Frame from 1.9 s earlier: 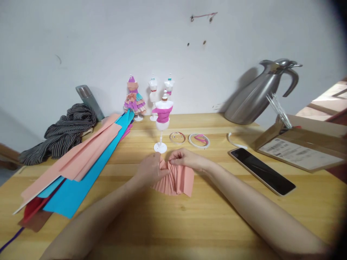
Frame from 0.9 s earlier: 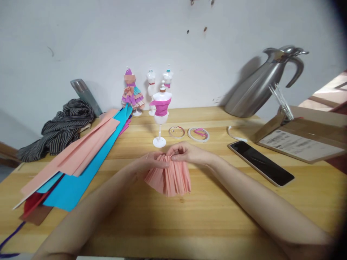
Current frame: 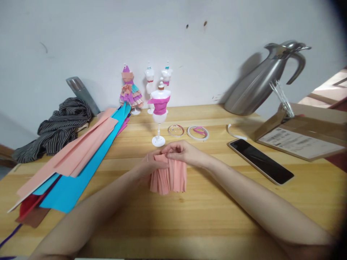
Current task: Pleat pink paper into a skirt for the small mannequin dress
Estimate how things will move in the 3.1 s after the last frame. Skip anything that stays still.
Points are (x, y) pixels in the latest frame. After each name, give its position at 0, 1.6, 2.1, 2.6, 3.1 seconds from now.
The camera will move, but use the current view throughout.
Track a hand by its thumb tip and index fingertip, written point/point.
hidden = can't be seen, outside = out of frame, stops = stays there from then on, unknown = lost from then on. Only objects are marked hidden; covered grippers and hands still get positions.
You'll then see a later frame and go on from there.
pleated pink paper skirt: (169, 176) (155, 154) stops
blue-handled thread snips: hidden (185, 150) (181, 150) (173, 150) (173, 151)
left hand: (173, 165)/(175, 153) (151, 142)/(153, 142) (150, 143)/(150, 142) stops
right hand: (165, 157)/(162, 155) (183, 160)/(175, 156) (177, 149)/(183, 158) (170, 147)/(170, 158) (168, 148)/(169, 158)

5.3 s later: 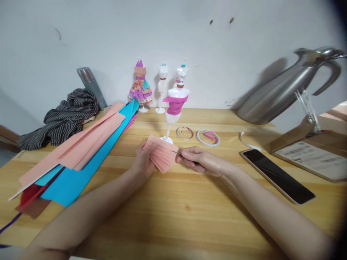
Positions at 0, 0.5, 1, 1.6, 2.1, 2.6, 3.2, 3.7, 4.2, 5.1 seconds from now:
blue-handled thread snips: (186, 157) (186, 158) (186, 158) (185, 158) (186, 158) (185, 158) (188, 153) (190, 151) (188, 154) (185, 156)
right hand: (180, 152)/(178, 161) (178, 153)/(177, 161) (178, 153)/(177, 161) (177, 153)/(178, 161) (177, 152)/(178, 160) (178, 152)/(178, 160) (180, 146)/(184, 153) (182, 143)/(185, 150) (179, 147)/(180, 154) (180, 150)/(179, 159)

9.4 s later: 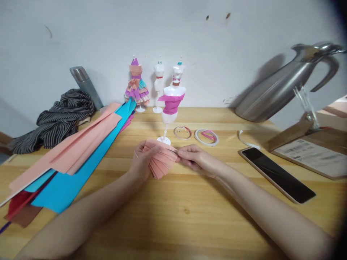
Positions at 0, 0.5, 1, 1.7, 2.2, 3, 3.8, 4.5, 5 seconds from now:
left hand: (162, 146)/(157, 146) (162, 146)/(157, 146) (162, 145)/(157, 146) (162, 146)/(158, 146) (164, 146)/(159, 147) (164, 147)/(159, 147) (164, 148)/(160, 147) (166, 151)/(165, 147) (167, 151)/(165, 148)
right hand: (175, 152)/(177, 162) (175, 152)/(177, 161) (181, 152)/(183, 162) (179, 153)/(194, 162) (175, 152)/(186, 162) (175, 152)/(184, 161) (175, 151)/(185, 160) (173, 151)/(183, 161) (173, 152)/(181, 160)

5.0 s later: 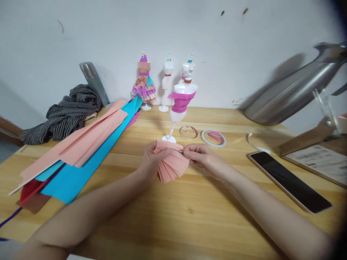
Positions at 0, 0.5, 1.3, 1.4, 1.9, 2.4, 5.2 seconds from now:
pleated pink paper skirt: (172, 162) (172, 162) (174, 159) (174, 160) (175, 163) (174, 163) (177, 167)
blue-handled thread snips: (185, 153) (185, 152) (194, 150) (193, 150) (189, 154) stops
left hand: (174, 150)/(172, 146) (175, 149)/(174, 146) (175, 141)/(172, 143) (174, 140)/(173, 144) (173, 138)/(176, 146) (171, 139)/(175, 144) (178, 152)/(178, 155)
right hand: (181, 150)/(189, 159) (181, 150)/(187, 158) (192, 147)/(197, 160) (191, 147)/(198, 160) (186, 148)/(195, 161) (186, 147)/(196, 160) (185, 151)/(195, 161)

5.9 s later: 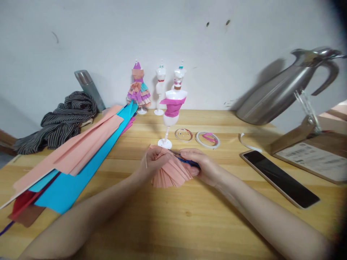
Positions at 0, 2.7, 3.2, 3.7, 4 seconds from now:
pleated pink paper skirt: (171, 171) hidden (159, 169) (165, 189) (162, 194)
blue-handled thread snips: (184, 159) (183, 159) (189, 168) (195, 180) (195, 180)
small pink paper offcut: hidden hidden (166, 146) (162, 149) (155, 151)
right hand: (178, 154)/(187, 163) (179, 155)/(179, 163) (183, 158)/(189, 161) (180, 159)/(172, 153) (172, 174)/(161, 169)

